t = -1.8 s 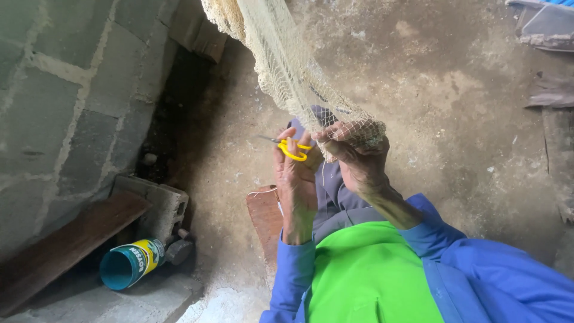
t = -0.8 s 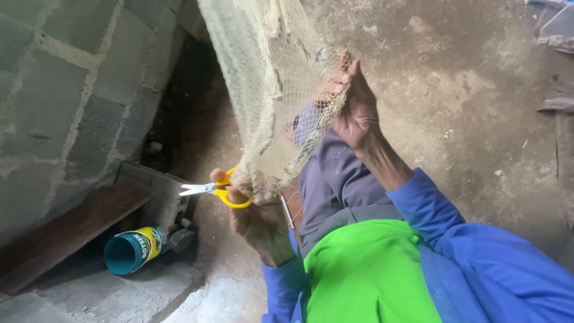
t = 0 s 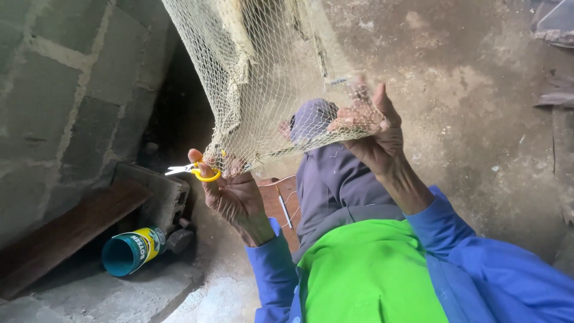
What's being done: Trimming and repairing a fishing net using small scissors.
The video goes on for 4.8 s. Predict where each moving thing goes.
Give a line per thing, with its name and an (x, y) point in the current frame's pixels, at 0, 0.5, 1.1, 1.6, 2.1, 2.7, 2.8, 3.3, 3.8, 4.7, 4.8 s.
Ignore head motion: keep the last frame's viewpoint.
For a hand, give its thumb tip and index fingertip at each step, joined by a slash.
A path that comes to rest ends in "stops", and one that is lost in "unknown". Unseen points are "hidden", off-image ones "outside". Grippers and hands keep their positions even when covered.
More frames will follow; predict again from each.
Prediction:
small yellow-handled scissors: (198, 168) (203, 170) (213, 162) (217, 156) (246, 176) (298, 162) (288, 161) (272, 158) (294, 159) (295, 150) (295, 149)
cream mesh fishing net: (269, 81) (277, 88) (285, 99) (294, 95) (307, 85) (329, 89) (326, 89) (325, 92) (325, 93) (321, 94) (319, 94)
left hand: (198, 164)/(192, 149) (204, 169)/(198, 153) (215, 162)/(211, 144) (221, 154)/(215, 138) (267, 161)/(238, 155) (318, 149)/(301, 139) (312, 150)/(291, 136) (292, 147)/(270, 132) (300, 157)/(293, 135) (299, 150)/(292, 130) (298, 150)/(293, 129)
right hand: (385, 87)/(359, 74) (370, 127)/(349, 103) (356, 142)/(345, 127) (343, 148)/(349, 129) (334, 155)/(345, 138) (329, 148)/(343, 132) (325, 157)/(342, 132) (319, 157)/(337, 127) (325, 152)/(336, 136) (320, 151)/(329, 131) (317, 152)/(329, 131)

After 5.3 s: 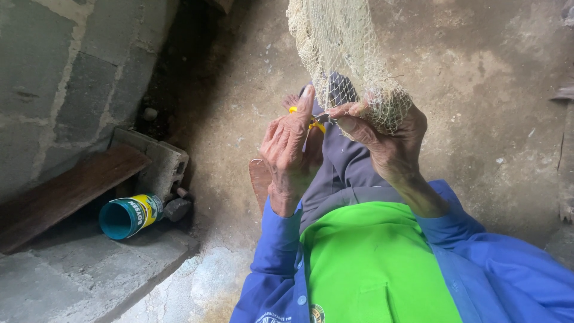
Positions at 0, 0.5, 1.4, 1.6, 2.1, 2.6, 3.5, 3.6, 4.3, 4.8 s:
small yellow-handled scissors: (313, 120) (316, 120) (323, 123) (326, 124) (326, 123) (323, 124) (310, 136) (303, 133) (240, 162) (200, 158)
cream mesh fishing net: (345, 61) (348, 62) (346, 62) (346, 63) (346, 64) (342, 64) (346, 64) (349, 62) (300, 78) (278, 74)
left hand: (317, 122)/(313, 97) (318, 123)/(317, 97) (327, 124)/(321, 94) (331, 122)/(323, 95) (330, 121)/(326, 95) (328, 125)/(321, 101) (321, 139)/(316, 114) (311, 134)/(304, 112) (255, 165)/(241, 144) (214, 160)/(195, 143)
right hand: (335, 124)/(354, 94) (335, 124)/(357, 89) (337, 127)/(359, 90) (336, 124)/(356, 87) (337, 122)/(354, 90) (331, 126)/(354, 88) (343, 114)/(353, 100) (348, 108)/(362, 92) (367, 71)/(345, 60) (367, 64)/(357, 44)

